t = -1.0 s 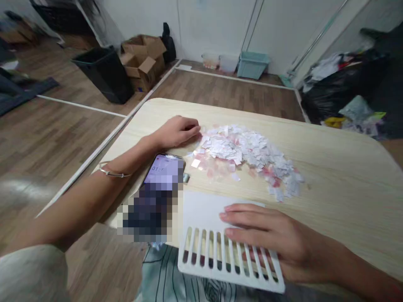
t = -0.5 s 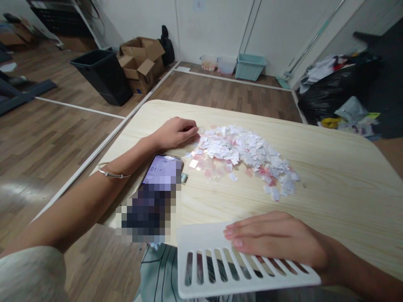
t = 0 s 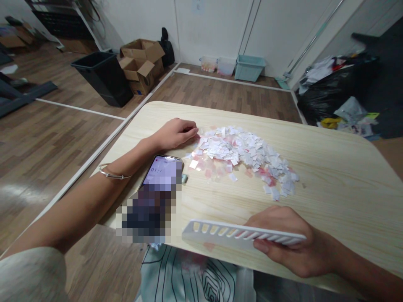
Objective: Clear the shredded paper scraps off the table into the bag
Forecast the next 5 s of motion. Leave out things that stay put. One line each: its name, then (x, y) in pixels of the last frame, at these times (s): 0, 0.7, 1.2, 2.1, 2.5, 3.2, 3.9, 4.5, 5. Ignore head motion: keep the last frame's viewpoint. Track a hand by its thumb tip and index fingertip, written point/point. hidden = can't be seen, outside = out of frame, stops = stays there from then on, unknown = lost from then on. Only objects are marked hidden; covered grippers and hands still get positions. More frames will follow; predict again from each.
white slotted plastic scraper: (242, 242) (249, 215) (274, 213) (264, 228) (277, 203) (271, 192) (249, 208) (245, 204) (248, 191)
right hand: (250, 239)/(240, 244) (262, 212)/(265, 222) (274, 196)/(264, 197) (271, 212)/(266, 216) (279, 186)/(278, 192) (278, 188)/(274, 189) (261, 209)/(269, 218) (256, 208)/(249, 204) (262, 190)/(252, 170)

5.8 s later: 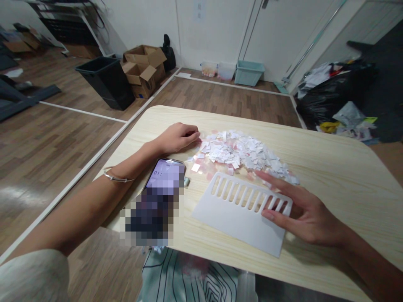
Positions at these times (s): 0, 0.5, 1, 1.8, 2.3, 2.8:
white slotted plastic scraper: (244, 212) (241, 217) (240, 218) (246, 232) (259, 198) (261, 190)
right hand: (260, 204)/(251, 171) (257, 208)/(245, 183) (258, 207)/(245, 184) (259, 210)/(249, 199) (272, 185)/(271, 174) (276, 180)/(275, 168)

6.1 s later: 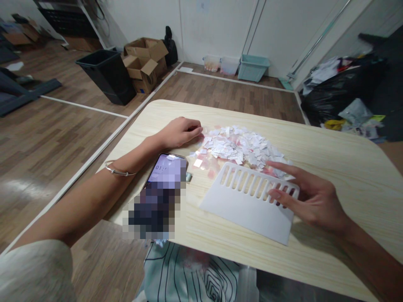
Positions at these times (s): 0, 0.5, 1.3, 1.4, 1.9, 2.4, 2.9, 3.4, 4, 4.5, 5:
white slotted plastic scraper: (251, 200) (246, 205) (240, 215) (239, 215) (241, 213) (243, 216) (248, 216) (249, 211) (256, 194) (254, 198) (244, 188)
right hand: (267, 186)/(264, 162) (263, 190)/(255, 174) (257, 196)/(247, 181) (256, 197)/(247, 184) (260, 196)/(254, 169) (259, 200)/(250, 188) (266, 194)/(266, 161) (264, 194)/(261, 167) (272, 182)/(267, 168) (268, 183)/(264, 170) (262, 191)/(257, 172)

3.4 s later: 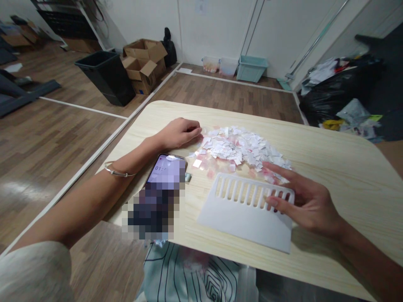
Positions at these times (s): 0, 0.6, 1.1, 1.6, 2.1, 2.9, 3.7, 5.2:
white slotted plastic scraper: (248, 211) (255, 193) (253, 198) (243, 187) (246, 194) (242, 206) (240, 212) (239, 221)
right hand: (263, 194)/(260, 167) (271, 182)/(266, 168) (267, 183)/(263, 170) (261, 191)/(256, 172) (266, 186)/(262, 162) (263, 193)/(254, 172) (260, 198)/(249, 183) (256, 205)/(245, 188)

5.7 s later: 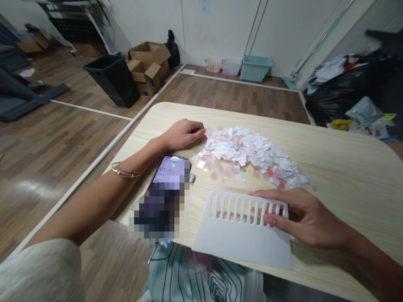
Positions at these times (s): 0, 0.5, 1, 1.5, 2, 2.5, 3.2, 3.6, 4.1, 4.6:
white slotted plastic scraper: (244, 228) (254, 226) (275, 207) (298, 185) (308, 165) (276, 184) (257, 186) (276, 183) (321, 201) (268, 200)
small clump of paper scraps: hidden hidden hidden hidden hidden hidden hidden (255, 215) (254, 214) (213, 204)
right hand: (262, 211)/(249, 198) (264, 220)/(279, 226) unknown

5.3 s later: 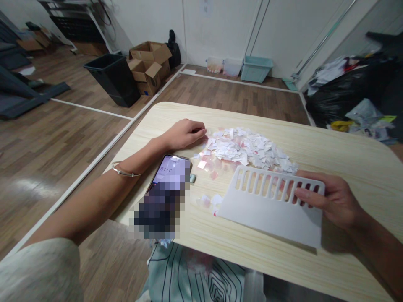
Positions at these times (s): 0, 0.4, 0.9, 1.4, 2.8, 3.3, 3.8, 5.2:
white slotted plastic scraper: (272, 205) (275, 205) (260, 214) hidden (254, 224) (251, 237) (269, 203) (267, 210)
small clump of paper scraps: (216, 211) (217, 223) (212, 235) (212, 241) hidden hidden hidden hidden
right hand: (283, 189)/(286, 193) (285, 189)/(289, 195) (275, 199)/(276, 205) unknown

